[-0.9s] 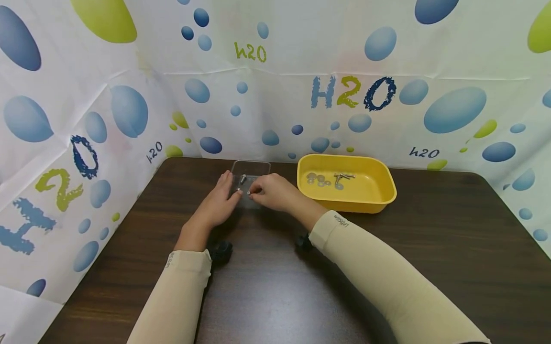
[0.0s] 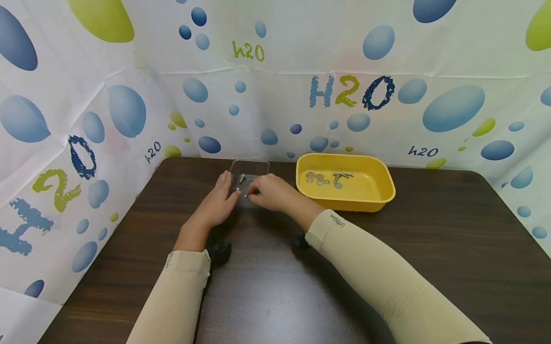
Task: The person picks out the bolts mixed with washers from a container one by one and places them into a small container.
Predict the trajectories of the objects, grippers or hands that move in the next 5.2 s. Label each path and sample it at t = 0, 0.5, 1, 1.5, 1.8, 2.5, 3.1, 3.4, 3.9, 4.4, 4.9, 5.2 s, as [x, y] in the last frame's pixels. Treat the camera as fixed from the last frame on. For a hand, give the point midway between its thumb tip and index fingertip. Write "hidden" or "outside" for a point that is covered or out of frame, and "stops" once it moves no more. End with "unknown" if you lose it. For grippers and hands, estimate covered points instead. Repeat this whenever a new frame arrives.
right hand: [241, 197] [242, 197] [242, 197] [243, 193] [250, 187] [271, 175] [302, 165] [315, 163] [325, 169] [328, 179] stops

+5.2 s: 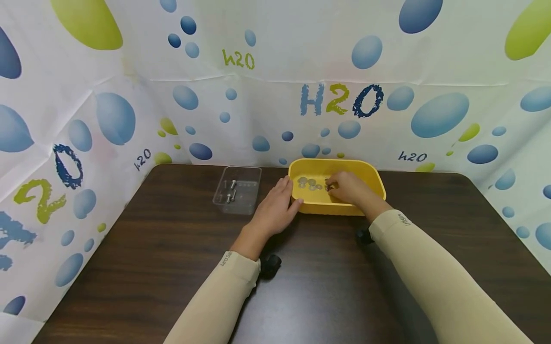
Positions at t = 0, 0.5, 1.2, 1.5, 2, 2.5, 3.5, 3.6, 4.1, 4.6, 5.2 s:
silver metal bolt: [328, 186] [327, 191] [327, 189] [328, 188] [330, 186] [327, 183] [314, 180] [312, 179] [306, 175] [299, 172] [276, 179]
right hand: [320, 188] [321, 193] [320, 189] [320, 185] [321, 183] [318, 185] [305, 185] [303, 184] [298, 179] [290, 176] [269, 182]

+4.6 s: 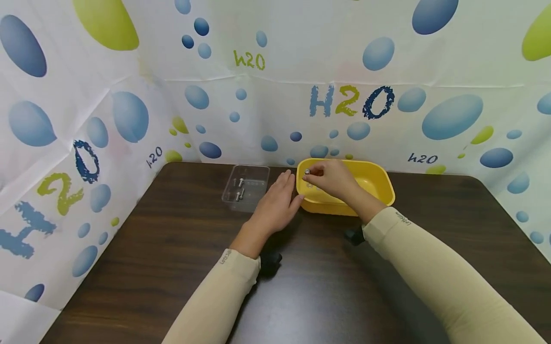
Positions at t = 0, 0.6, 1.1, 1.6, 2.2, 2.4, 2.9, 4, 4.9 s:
silver metal bolt: [307, 172] [286, 177] [260, 182] [249, 191] [248, 192] stops
left hand: [292, 184] [247, 183] [229, 182] stops
right hand: [298, 176] [277, 182] [252, 186] [241, 195] [241, 199] [241, 199] [240, 201] [239, 199] [243, 194]

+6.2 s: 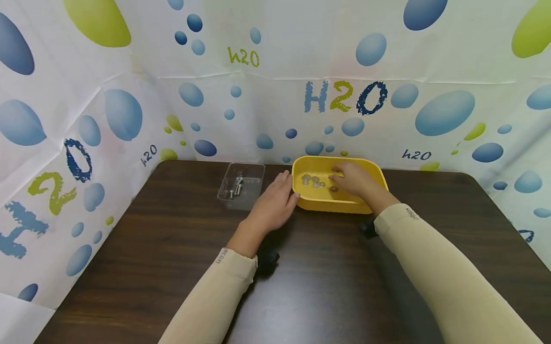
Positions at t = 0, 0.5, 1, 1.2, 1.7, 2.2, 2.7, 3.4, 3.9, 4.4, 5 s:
silver metal bolt: hidden [335, 179] [334, 183] [335, 183] [337, 179] [337, 184] [338, 187] [331, 178] [320, 172] [305, 178] [273, 178]
right hand: [324, 173] [325, 184] [326, 184] [329, 185] [328, 184] [328, 183] [332, 187] [323, 180] [313, 174] [298, 177] [267, 179]

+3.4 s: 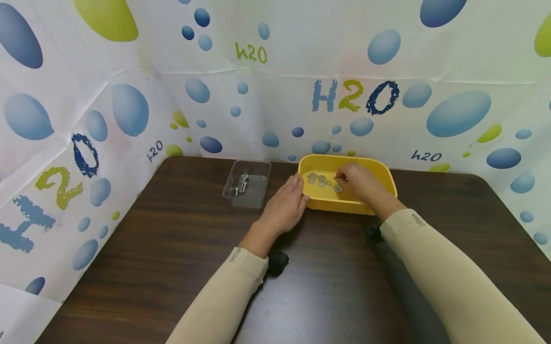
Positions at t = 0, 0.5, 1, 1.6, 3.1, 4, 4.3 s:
silver metal bolt: [337, 179] [326, 172] [311, 178] [279, 177] [243, 194] stops
right hand: [329, 181] [319, 174] [304, 177] [272, 178] [237, 195] stops

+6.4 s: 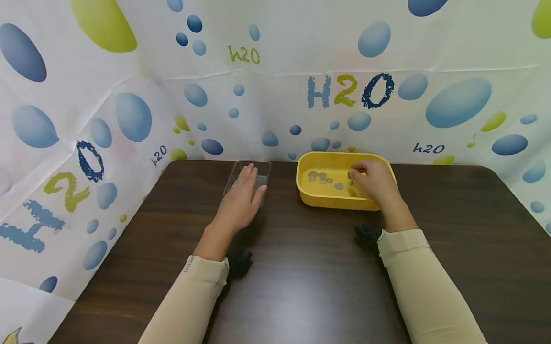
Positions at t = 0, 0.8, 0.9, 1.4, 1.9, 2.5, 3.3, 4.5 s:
silver metal bolt: [352, 180] [352, 180] [352, 180] [351, 185] [349, 188] [348, 186] [348, 170] [320, 162]
left hand: [254, 178] [300, 184] [299, 184] unknown
right hand: [345, 170] [343, 177] [341, 178] [340, 183] [342, 190] [340, 188] [339, 171] [312, 164]

